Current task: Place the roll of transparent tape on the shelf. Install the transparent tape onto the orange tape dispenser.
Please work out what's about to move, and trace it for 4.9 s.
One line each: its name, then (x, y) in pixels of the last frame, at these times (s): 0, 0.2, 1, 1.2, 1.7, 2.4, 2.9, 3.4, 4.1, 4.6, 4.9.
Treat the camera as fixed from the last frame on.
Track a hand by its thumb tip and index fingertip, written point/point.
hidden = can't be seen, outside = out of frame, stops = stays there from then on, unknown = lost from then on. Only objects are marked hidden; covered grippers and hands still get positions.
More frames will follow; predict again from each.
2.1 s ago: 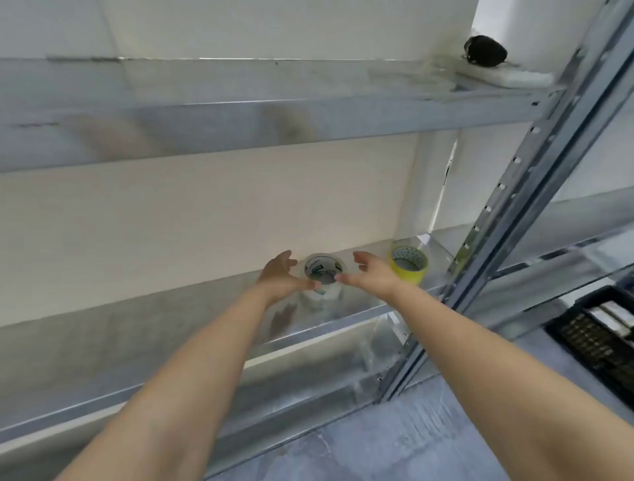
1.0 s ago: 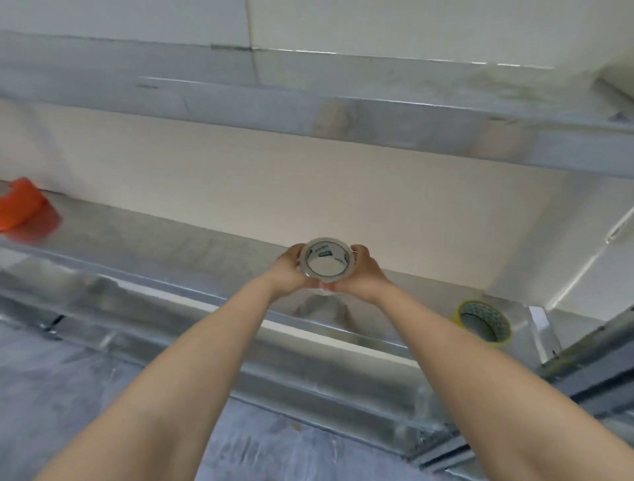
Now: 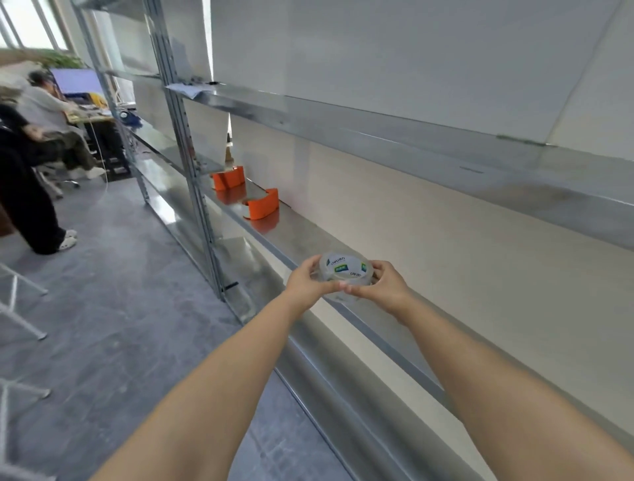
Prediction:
transparent tape roll: (345, 272) (314, 249) (257, 212) (256, 199) (247, 182) (217, 167) (225, 181) (217, 180) stops
left hand: (346, 286)/(328, 257) (317, 260)/(303, 238) (259, 225)/(250, 205) (258, 212)/(250, 195) (247, 194)/(243, 181) (219, 179)/(225, 171) (224, 191)/(233, 183) (217, 186)/(229, 178) (204, 182)/(219, 174) (212, 179)/(215, 177) (216, 169)/(219, 172)
right hand: (343, 291)/(364, 266) (314, 267)/(325, 245) (253, 229)/(270, 209) (252, 215)/(268, 200) (243, 194)/(254, 182) (214, 179)/(227, 168) (223, 193)/(238, 186) (213, 190)/(235, 188) (206, 179)/(225, 172) (215, 179)/(222, 176) (214, 179)/(219, 173)

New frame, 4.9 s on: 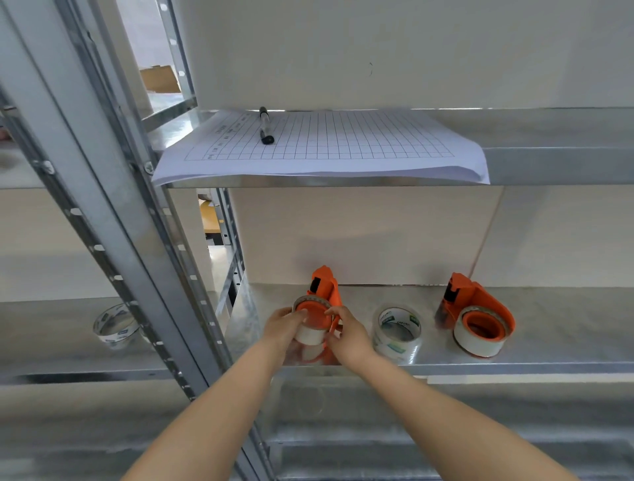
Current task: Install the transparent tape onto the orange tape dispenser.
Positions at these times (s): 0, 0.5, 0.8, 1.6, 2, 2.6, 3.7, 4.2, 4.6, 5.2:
transparent tape roll: (398, 329) (398, 329) (398, 329) (398, 329) (398, 329) (402, 329) (341, 280) (334, 283) (328, 280) (327, 288)
orange tape dispenser: (320, 303) (314, 301) (307, 299) (280, 301) (280, 300) (296, 282) (332, 258) (339, 271) (329, 284) (332, 287)
empty whitish tape core: (311, 320) (295, 321) (291, 324) (343, 298) (342, 305) (352, 316) stops
left hand: (308, 311)/(303, 311) (289, 312)/(296, 311) (289, 308)/(296, 312) (237, 302)/(254, 305) (237, 300)/(254, 302) (261, 281)/(271, 281) (360, 281)/(324, 268) (356, 302)/(330, 278) (346, 288)/(330, 277) (349, 303)/(326, 280)
right hand: (332, 333)/(323, 316) (339, 337)/(334, 308) (301, 345)/(301, 329) (350, 302)/(354, 303) (348, 313)/(349, 308) (377, 343)/(384, 340) (333, 300)/(331, 281) (319, 303)/(330, 283) (336, 298)/(328, 267) (334, 276)/(330, 273)

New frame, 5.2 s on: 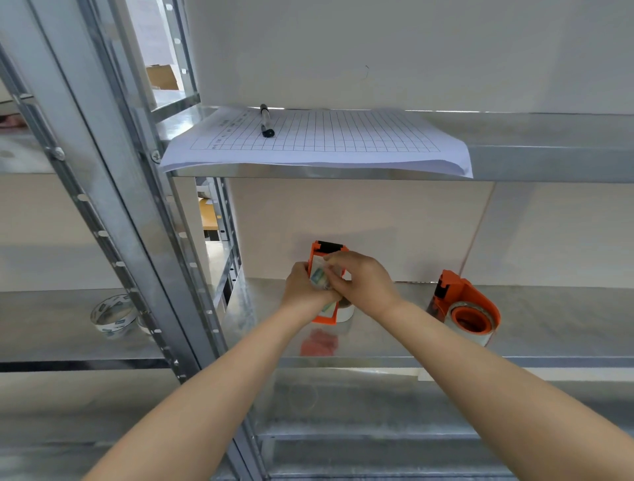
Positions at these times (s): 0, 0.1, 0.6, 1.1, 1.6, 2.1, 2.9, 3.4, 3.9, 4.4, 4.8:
transparent tape roll: (321, 278) (320, 278) (324, 284) (325, 297) (324, 304) (326, 303) (290, 291) (329, 304) (399, 314) (402, 324) (403, 326)
orange tape dispenser: (326, 281) (326, 282) (329, 288) (333, 287) (336, 284) (339, 278) (305, 279) (337, 286) (399, 297) (400, 309) (395, 308)
empty whitish tape core: (345, 311) (345, 311) (345, 311) (345, 311) (345, 311) (345, 311) (345, 311) (345, 311) (345, 311) (345, 311) (348, 293)
left hand: (342, 294)/(321, 272) (345, 294)/(321, 274) (353, 305)/(318, 279) (350, 320)/(322, 287) (349, 336)/(321, 294) (341, 337)/(320, 295) (303, 299)/(283, 282) (342, 310)/(321, 299) (404, 316)/(370, 306) (405, 329)/(386, 324) (361, 306)/(329, 279)
right hand: (328, 268)/(325, 265) (326, 263)/(326, 266) (332, 247)/(333, 255) (344, 223)/(345, 233) (358, 216)/(358, 219) (351, 254)/(352, 258) (336, 292)/(327, 294) (345, 307)/(349, 295) (418, 308)/(415, 299) (420, 326)/(419, 305) (391, 288)/(394, 264)

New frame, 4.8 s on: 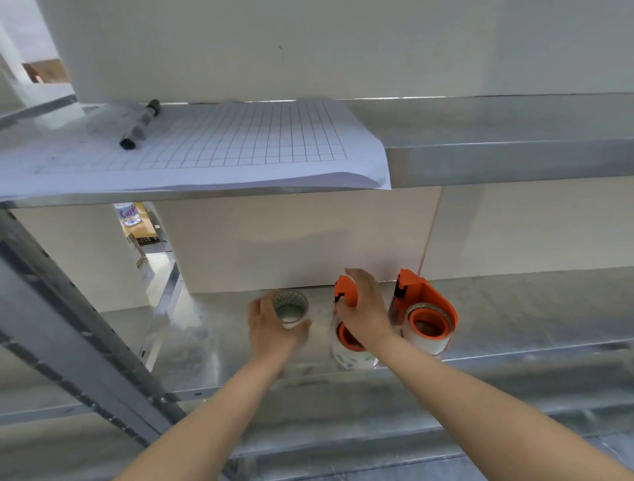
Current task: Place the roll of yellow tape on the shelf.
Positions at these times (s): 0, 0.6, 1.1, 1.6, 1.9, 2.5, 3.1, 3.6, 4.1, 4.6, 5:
empty whitish tape core: (290, 311) (289, 311) (287, 293) (408, 317) (525, 335) outside outside outside outside outside outside
left hand: (311, 321)/(276, 292) (301, 330)/(273, 304) (301, 313)/(280, 290) (428, 341)/(399, 307) (558, 367)/(512, 320) outside outside outside outside outside outside
right hand: (342, 299)/(344, 271) (289, 327)/(294, 303) (301, 317)/(295, 295) (394, 347)/(423, 304) (507, 364)/(547, 327) outside outside outside outside outside outside

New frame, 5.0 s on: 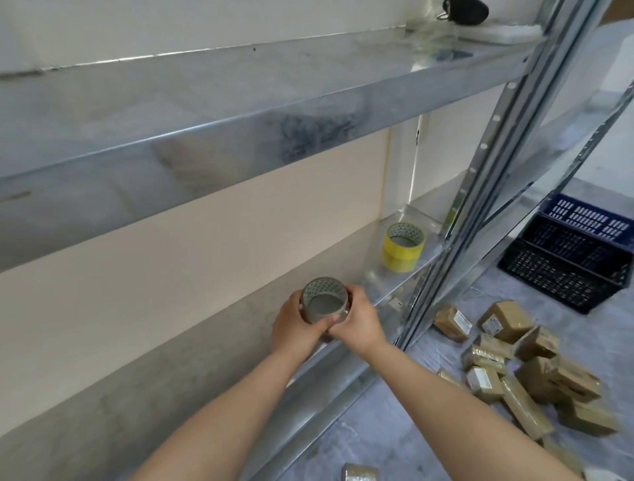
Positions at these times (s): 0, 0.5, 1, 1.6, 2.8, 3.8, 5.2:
empty whitish tape core: (325, 301) (318, 295) (315, 291) stops
yellow tape roll: (404, 244) (404, 244) (404, 244) (405, 242) (209, 303) outside hidden
left hand: (341, 317)/(318, 296) (332, 308)/(302, 283) (375, 269)/(342, 239) (403, 259)/(392, 237) (212, 332)/(195, 299) outside unknown
right hand: (324, 327)/(337, 294) (337, 318)/(362, 273) (392, 266)/(421, 241) (401, 256)/(415, 235) (204, 336)/(229, 285) outside unknown

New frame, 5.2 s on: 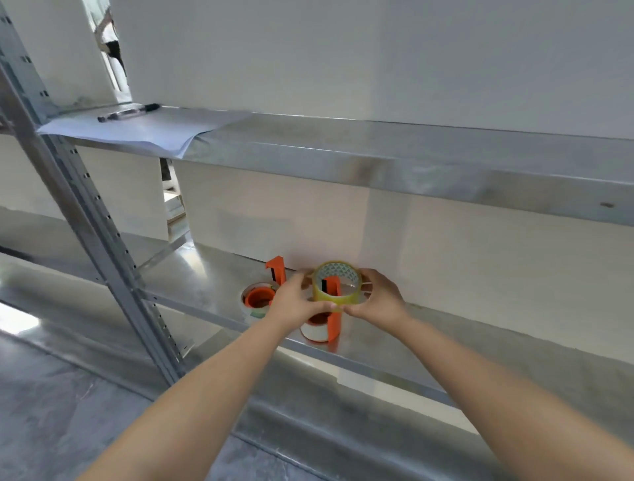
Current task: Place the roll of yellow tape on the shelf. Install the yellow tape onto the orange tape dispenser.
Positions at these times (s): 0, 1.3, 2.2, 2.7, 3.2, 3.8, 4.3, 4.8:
yellow tape roll: (337, 285) (366, 315) (365, 331) stops
orange tape dispenser: (329, 313) (329, 313) (329, 313) (329, 303) (325, 280) (310, 287) (336, 281) (344, 285)
empty whitish tape core: (317, 326) (317, 326) (317, 326) (319, 317) (313, 285) (347, 279) (422, 323) (423, 351)
left hand: (339, 305)/(316, 272) (362, 332)/(359, 308) (331, 330)/(321, 282) (316, 324)/(314, 306) (296, 271)/(314, 277) (295, 264)/(305, 269) (326, 274)/(332, 277) (332, 279)/(338, 282)
right hand: (332, 307)/(348, 273) (356, 336)/(389, 316) (352, 353)/(394, 312) (313, 329)/(324, 305) (305, 297)/(318, 296) (349, 285)/(353, 285) (416, 334)/(420, 333) (417, 363)/(422, 354)

